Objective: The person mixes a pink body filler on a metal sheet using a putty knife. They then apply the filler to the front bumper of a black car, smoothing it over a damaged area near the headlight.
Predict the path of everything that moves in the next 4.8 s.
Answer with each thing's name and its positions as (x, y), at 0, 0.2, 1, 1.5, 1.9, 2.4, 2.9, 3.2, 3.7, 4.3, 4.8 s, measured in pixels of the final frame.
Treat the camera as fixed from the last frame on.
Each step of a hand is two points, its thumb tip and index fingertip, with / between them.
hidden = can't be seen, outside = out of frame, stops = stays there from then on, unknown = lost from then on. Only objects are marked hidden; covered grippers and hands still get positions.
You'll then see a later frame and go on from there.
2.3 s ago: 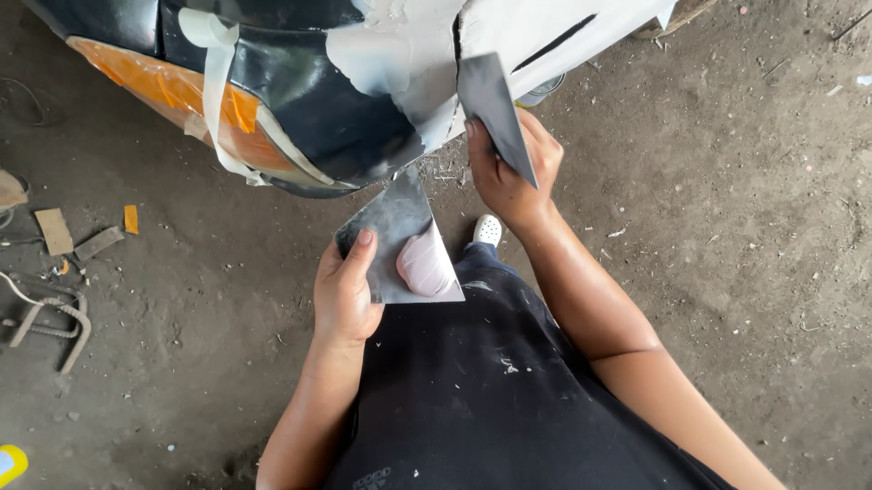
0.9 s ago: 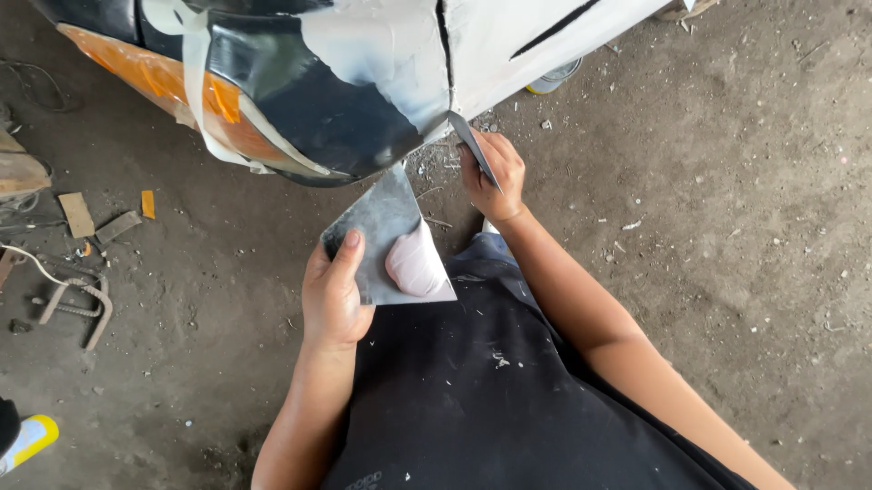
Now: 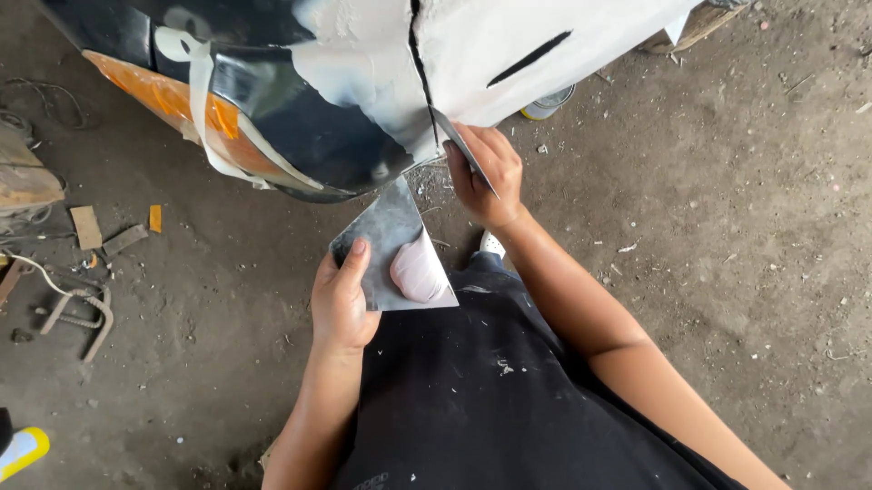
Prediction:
metal sheet with pink filler: (395, 256) (396, 254) (348, 298) (337, 319) (361, 304) (361, 282) (380, 271) (403, 259) (331, 208) (384, 224) (379, 224)
flat metal putty spreader: (463, 150) (482, 179) (472, 181) (455, 174) (482, 200) (495, 250) (468, 352) (469, 307) (449, 200) (437, 167) (439, 174)
left hand: (360, 243)/(369, 228) (359, 244)/(369, 228) (317, 289)/(326, 272) (308, 310)/(320, 295) (331, 295)/(342, 280) (325, 275)/(345, 255) (340, 274)/(360, 249) (371, 272)/(385, 240) (293, 199)/(317, 167) (367, 194)/(382, 187) (363, 195)/(378, 189)
right hand: (453, 142)/(452, 121) (475, 179)/(472, 159) (463, 182)/(464, 176) (445, 169)/(448, 160) (480, 194)/(480, 179) (505, 258)/(509, 251) (462, 371)/(481, 355) (456, 346)/(445, 321) (448, 218)/(451, 196) (422, 177)/(441, 159) (426, 187)/(442, 166)

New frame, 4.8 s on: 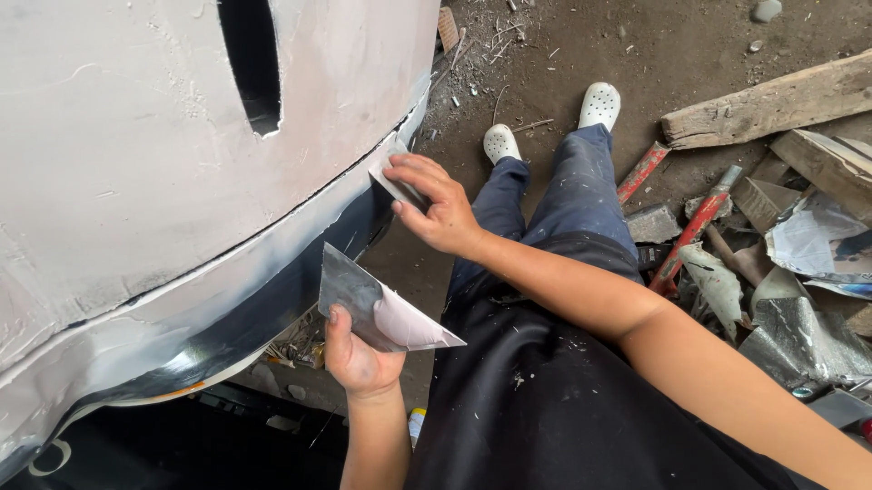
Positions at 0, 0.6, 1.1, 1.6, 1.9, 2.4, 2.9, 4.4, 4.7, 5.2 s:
metal sheet with pink filler: (377, 308) (375, 308) (382, 317) (392, 295) (374, 302) (422, 403) (435, 329) (410, 291) (411, 287) (404, 292)
flat metal putty spreader: (398, 178) (395, 176) (399, 182) (451, 291) (466, 324) (493, 335) (540, 366) (425, 145) (421, 138) (414, 143)
left hand: (333, 310)/(350, 274) (331, 313)/(346, 275) (335, 321)/(348, 280) (349, 310)/(352, 267) (335, 320)/(328, 277) (424, 414)/(403, 397) (383, 346)/(389, 295) (380, 283)/(392, 270) (381, 278)/(396, 264) (376, 281)/(388, 268)
right hand: (400, 203)/(392, 170) (400, 201)/(386, 170) (400, 208)/(384, 175) (493, 308)/(451, 259) (504, 368)/(455, 333) (531, 379)/(483, 377) (593, 399)/(534, 378) (430, 166)/(422, 137) (425, 167)/(418, 136) (415, 168)/(411, 135)

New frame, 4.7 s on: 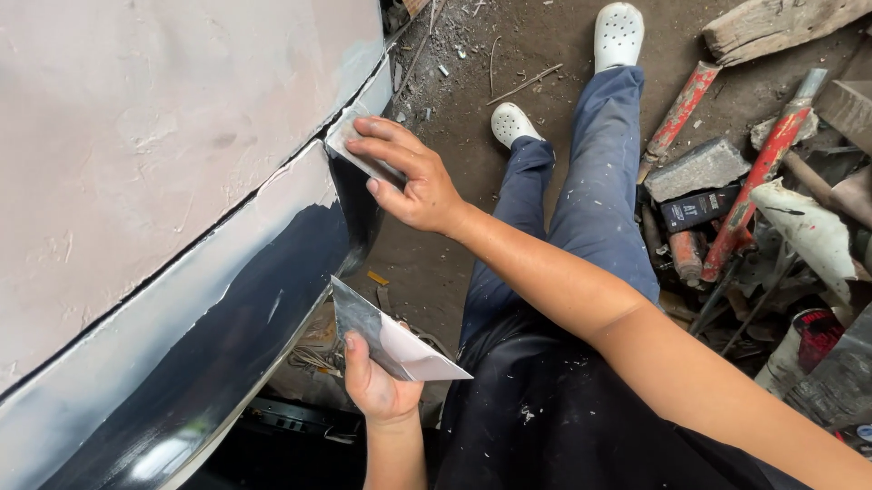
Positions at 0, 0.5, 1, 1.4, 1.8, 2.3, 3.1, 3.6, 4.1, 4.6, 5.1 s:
metal sheet with pink filler: (390, 342) (384, 348) (387, 347) (388, 351) (389, 353) (390, 350) (392, 356) (361, 355) (303, 396) (385, 318) (389, 314)
flat metal putty spreader: (360, 148) (356, 157) (358, 160) (354, 170) (353, 174) (359, 180) (349, 186) (412, 450) (418, 357) (389, 133) (389, 125)
left hand: (349, 338)/(367, 315) (345, 342)/(359, 321) (349, 343)/(363, 320) (349, 348)/(365, 324) (349, 349)/(366, 326) (350, 346)/(367, 325) (352, 352)/(367, 330) (333, 377)/(340, 330) (296, 444)/(256, 405) (347, 318)/(364, 286) (352, 312)/(370, 286)
right hand: (377, 185)/(354, 147) (366, 187)/(346, 148) (369, 198)/(350, 158) (361, 208)/(343, 166) (357, 214)/(342, 170) (377, 219)/(354, 181) (366, 223)/(342, 183) outside/(419, 464) (444, 403)/(394, 397) (399, 163)/(381, 124) (398, 153)/(381, 116)

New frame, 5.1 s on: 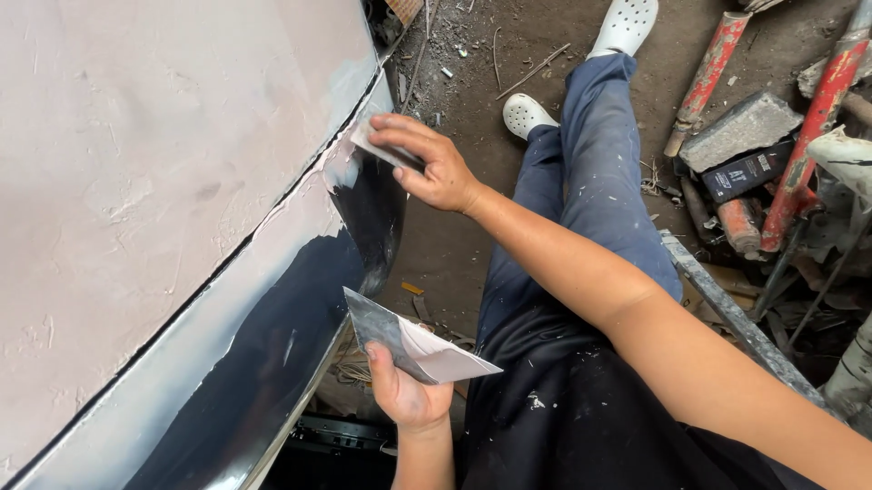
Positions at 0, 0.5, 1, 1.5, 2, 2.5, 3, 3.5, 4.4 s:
metal sheet with pink filler: (410, 346) (414, 344) (414, 343) (430, 314) (439, 249) (431, 220) (471, 203) (473, 229) (468, 229)
flat metal putty spreader: (384, 147) (378, 132) (380, 140) (386, 152) (475, 215) (476, 154) (420, 95) (410, 120) (406, 134)
left hand: (370, 349)/(387, 318) (373, 348)/(391, 316) (374, 346)/(393, 316) (394, 324)/(400, 292) (411, 274)/(406, 241) (439, 241)/(414, 229) (467, 224)/(448, 215) (473, 246)/(450, 238) (464, 247)/(441, 235)
right hand: (399, 174)/(374, 139) (397, 159)/(370, 127) (390, 164)/(369, 128) (405, 179)/(379, 153) (534, 247)/(480, 227) (521, 169)/(481, 171) (441, 113)/(424, 90) (417, 148)/(407, 119) (411, 164)/(402, 130)

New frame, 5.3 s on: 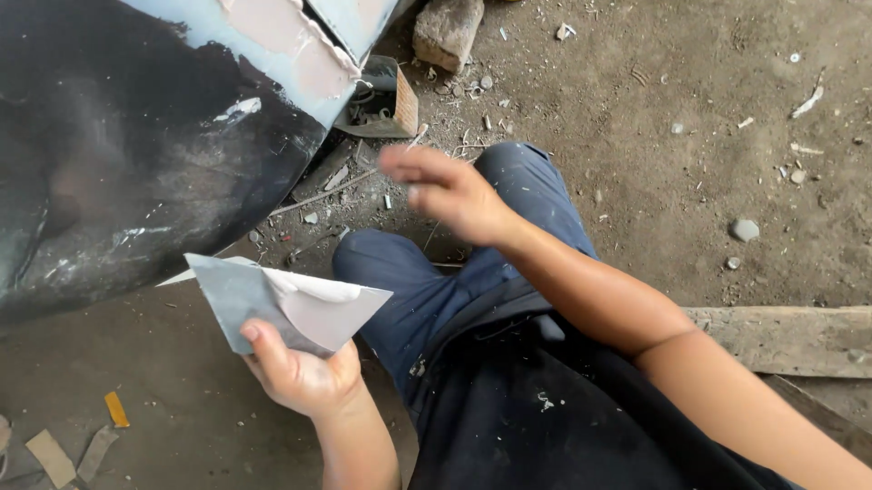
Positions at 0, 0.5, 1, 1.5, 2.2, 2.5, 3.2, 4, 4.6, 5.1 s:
metal sheet with pink filler: (283, 304) (297, 306) (283, 304) (316, 270) (334, 290) (332, 286) (285, 290) (289, 309) (288, 312) (297, 302)
flat metal putty spreader: (336, 108) (350, 120) (329, 86) (367, 257) (381, 130) (426, 162) (405, 150) (341, 144) (350, 110) (341, 126)
left hand: (248, 327)/(232, 288) (256, 324)/(245, 287) (242, 325)/(235, 281) (285, 287)/(271, 257) (305, 302)/(286, 276) (305, 301)/(286, 279) (274, 322)/(232, 307) (280, 335)/(233, 318) (276, 334)/(232, 320) (285, 324)/(241, 307)
right hand: (414, 203)/(388, 162) (363, 111)/(354, 82) (300, 114)/(328, 63) (417, 290)/(362, 256) (431, 156)/(416, 128) (440, 180)/(432, 159) (431, 187)/(413, 151) (333, 181)/(345, 136) (343, 139)/(353, 102) (319, 162)/(342, 117)

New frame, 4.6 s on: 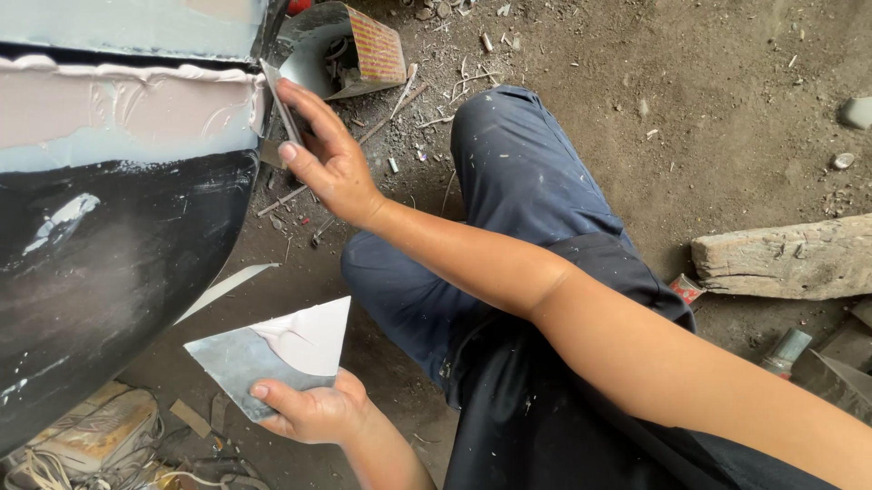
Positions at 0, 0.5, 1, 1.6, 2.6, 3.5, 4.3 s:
metal sheet with pink filler: (275, 353) (281, 341) (290, 332) (286, 329) (346, 263) (300, 207) outside
flat metal putty spreader: (282, 109) (281, 129) (308, 77) (304, 134) (410, 223) (423, 128) (152, 17)
left hand: (260, 387)/(224, 370) (265, 377)/(227, 357) (272, 367)/(243, 350) (268, 362)/(242, 343) (314, 290)/(300, 262) (234, 242)/(241, 184) unknown
right hand: (285, 146)/(283, 96) (270, 178)/(278, 117) (334, 122)/(320, 69) (308, 185)/(294, 132) (454, 277)/(407, 255) (498, 225)/(417, 181) (165, 132)/(170, 18)

